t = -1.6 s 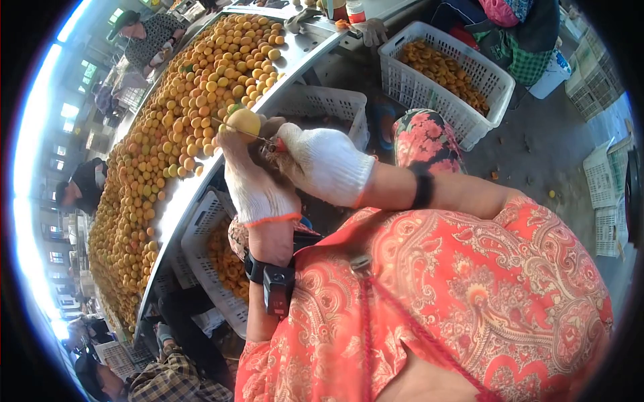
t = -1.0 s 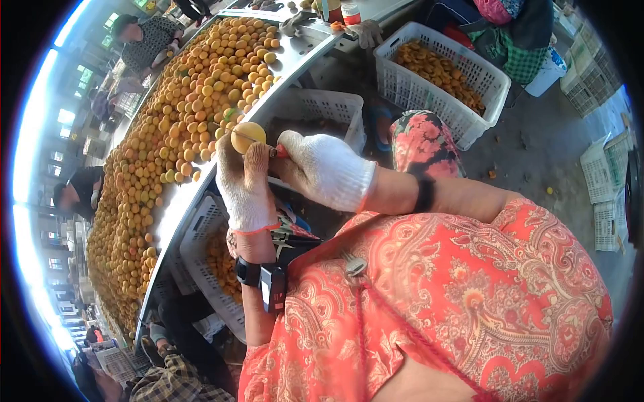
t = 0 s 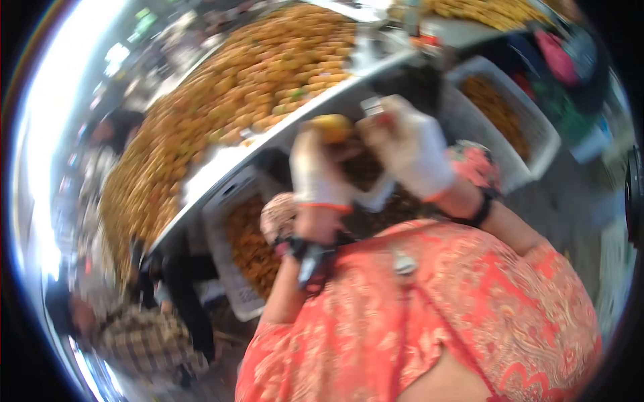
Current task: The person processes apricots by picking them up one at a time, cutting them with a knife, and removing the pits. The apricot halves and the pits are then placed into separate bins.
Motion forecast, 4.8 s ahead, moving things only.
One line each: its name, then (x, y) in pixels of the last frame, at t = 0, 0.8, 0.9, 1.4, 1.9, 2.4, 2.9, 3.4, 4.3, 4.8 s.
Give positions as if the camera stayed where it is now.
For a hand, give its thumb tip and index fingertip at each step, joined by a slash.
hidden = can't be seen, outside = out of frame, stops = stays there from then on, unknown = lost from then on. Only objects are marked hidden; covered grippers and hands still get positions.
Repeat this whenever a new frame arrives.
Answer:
red-handled pitting knife: (377, 113) (322, 128) (320, 136) (337, 126) (367, 91) (393, 109) (399, 106) (397, 105) (403, 99) (407, 91)
yellow apricot: (330, 128) (326, 145) (325, 147) (323, 158) (316, 174) (328, 169) (332, 173) (353, 173) (364, 148) (357, 151)
left hand: (309, 124)/(331, 123) (313, 141)/(339, 142) (317, 146)/(345, 143) (297, 146)/(332, 144) (293, 151)/(328, 150) (310, 150)/(329, 156) (328, 155)/(330, 165) (341, 151)/(355, 152) (375, 157)/(369, 137) (374, 147)/(373, 137)
right hand: (370, 125)/(379, 121) (316, 142)/(325, 132) (319, 151)/(327, 139) (324, 140)/(341, 141) (337, 114)/(348, 100) (344, 115)/(354, 130) (351, 111)/(357, 136) (383, 67)/(405, 110) (385, 76)/(397, 103) (393, 69)/(402, 95)

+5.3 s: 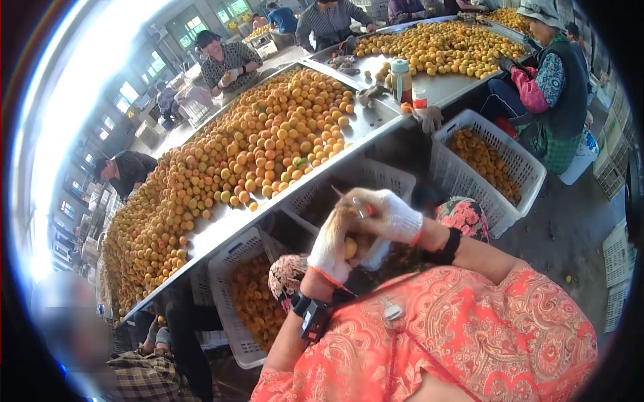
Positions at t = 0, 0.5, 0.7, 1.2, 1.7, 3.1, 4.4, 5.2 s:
red-handled pitting knife: (362, 208) (367, 178) (380, 183) (373, 200) (360, 188) (354, 210) (359, 207) (368, 184)
yellow apricot: (348, 244) (272, 247) (225, 273) hidden hidden hidden hidden hidden
orange apricot: hidden hidden hidden (245, 195) (261, 183) (328, 192) (344, 191) hidden
left hand: (342, 204)/(356, 213) (268, 236)/(273, 232) (227, 267)/(227, 267) (246, 209)/(247, 199) (262, 187)/(262, 176) (315, 195)/(333, 182) (328, 187)/(353, 189) (357, 201)/(370, 187)
right hand: (349, 221)/(344, 207) (359, 192)/(361, 175) (373, 196)/(377, 191) (371, 209)/(373, 211) (359, 196)/(360, 198) (348, 223)/(356, 214) (358, 217)/(362, 207) (352, 191)/(362, 193)

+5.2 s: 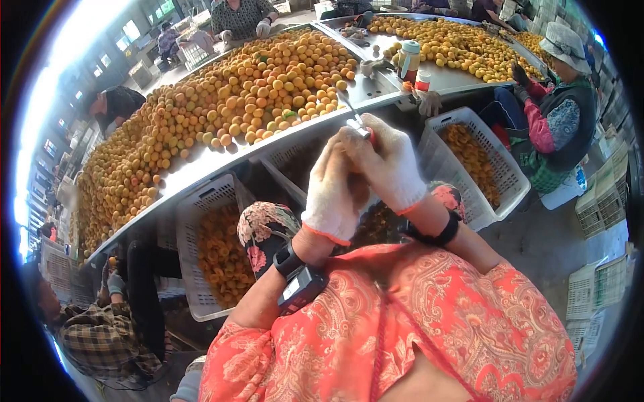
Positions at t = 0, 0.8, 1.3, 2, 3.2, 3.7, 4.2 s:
red-handled pitting knife: (362, 130) (333, 140) (362, 158) (361, 169) (359, 163) (355, 154) (333, 161)
orange apricot: hidden (316, 180) (344, 164) hidden hidden hidden hidden
yellow apricot: hidden hidden hidden hidden hidden (247, 123) (305, 142)
left hand: (348, 145)/(363, 136) (290, 156)/(310, 167) (329, 159)/(346, 175) (332, 161)/(351, 173) (228, 151)/(227, 141) (252, 125)/(252, 120) (307, 148)/(307, 131)
right hand: (346, 132)/(353, 140) (316, 148)/(319, 152) (349, 170)/(349, 167) (361, 178)/(360, 166) (351, 171)/(354, 175) (350, 159)/(353, 166) (330, 171)/(336, 177)

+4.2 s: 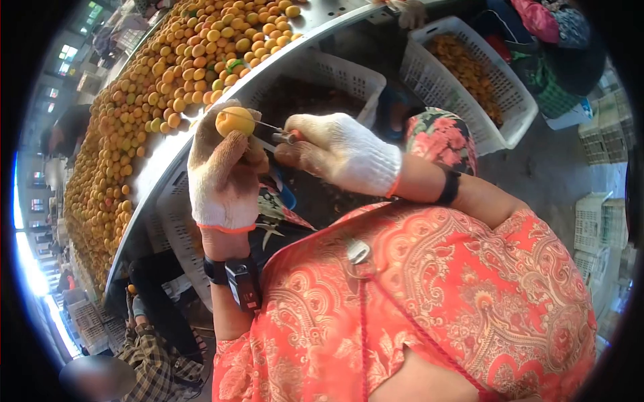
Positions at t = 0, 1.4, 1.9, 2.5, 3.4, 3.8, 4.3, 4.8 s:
red-handled pitting knife: (287, 136) (304, 132) (307, 116) (331, 80) (305, 76) (294, 79) (268, 82) (170, 218)
yellow apricot: (234, 123) (265, 109) (283, 101) hidden hidden hidden hidden hidden
left hand: (237, 134)/(235, 102) (235, 118)/(271, 98) (258, 96)/(292, 98) (297, 118)/(298, 78) (307, 116)/(310, 94) (296, 121)/(297, 99) (253, 130)/(262, 107) (312, 130)/(330, 122)
right hand: (283, 156)/(297, 156) (293, 147)/(308, 134) (302, 133)/(310, 121) (308, 95)/(329, 95) (283, 95)/(303, 106) (285, 89)/(289, 108) (250, 104)/(257, 112) (247, 266)/(196, 225)

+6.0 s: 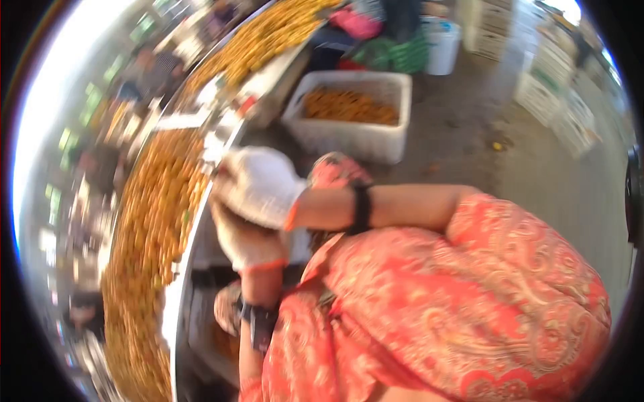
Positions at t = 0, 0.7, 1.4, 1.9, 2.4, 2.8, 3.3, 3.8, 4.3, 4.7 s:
red-handled pitting knife: (216, 169) (218, 213) (219, 165) (220, 146) (230, 191) (248, 126) (260, 120) (263, 127) (225, 211) (222, 214)
yellow apricot: hidden hidden (238, 229) (244, 226) (266, 244) (248, 222) (262, 206) (251, 206) (235, 241) (234, 248)
left hand: (211, 191)/(232, 166) (219, 219)/(242, 205) (219, 219)/(234, 210) (247, 224)/(246, 212) (271, 223)/(254, 202) (252, 214)/(255, 211) (266, 200)/(268, 204) (244, 193)/(254, 194) (227, 228)/(238, 238) (223, 235)/(231, 234)
right hand: (218, 179)/(227, 177) (226, 225)/(229, 212) (207, 187)/(211, 186) (198, 167)/(211, 177) (203, 196)/(216, 203) (219, 130)/(240, 153) (240, 124)/(266, 144) (246, 124)/(256, 138) (223, 227)/(226, 223) (221, 230)/(224, 232)

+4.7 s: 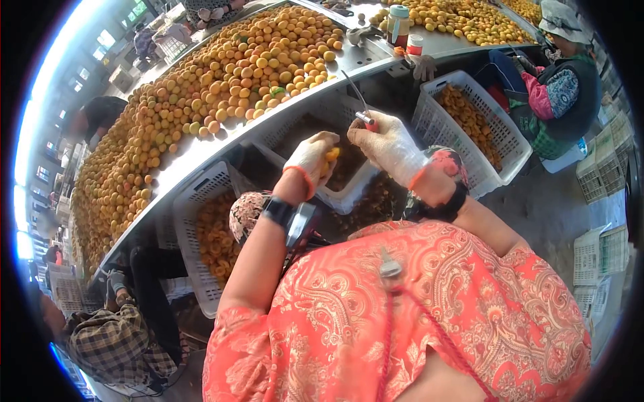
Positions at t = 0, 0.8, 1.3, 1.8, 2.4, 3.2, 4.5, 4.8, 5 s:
red-handled pitting knife: (368, 122) (368, 123) (363, 121) (345, 119) (356, 127) (349, 122) (357, 124) (362, 122) (357, 125)
yellow apricot: hidden hidden (232, 115) (296, 100) (321, 102) (324, 90) (346, 107) (348, 104) (344, 107)
left hand: (331, 138)/(336, 143) (197, 150)/(193, 143) (238, 116)/(241, 114) (295, 109)/(291, 85) (334, 115)/(323, 81) (325, 97)/(320, 79) (328, 95)/(349, 105) stops
right hand: (353, 134)/(353, 138) (356, 134)/(359, 137) (353, 130)/(357, 135) (340, 127)/(345, 131) (356, 137)/(362, 140) (339, 132)/(350, 132) (355, 134)/(360, 131) (360, 136)/(366, 127) (355, 143)/(364, 133)

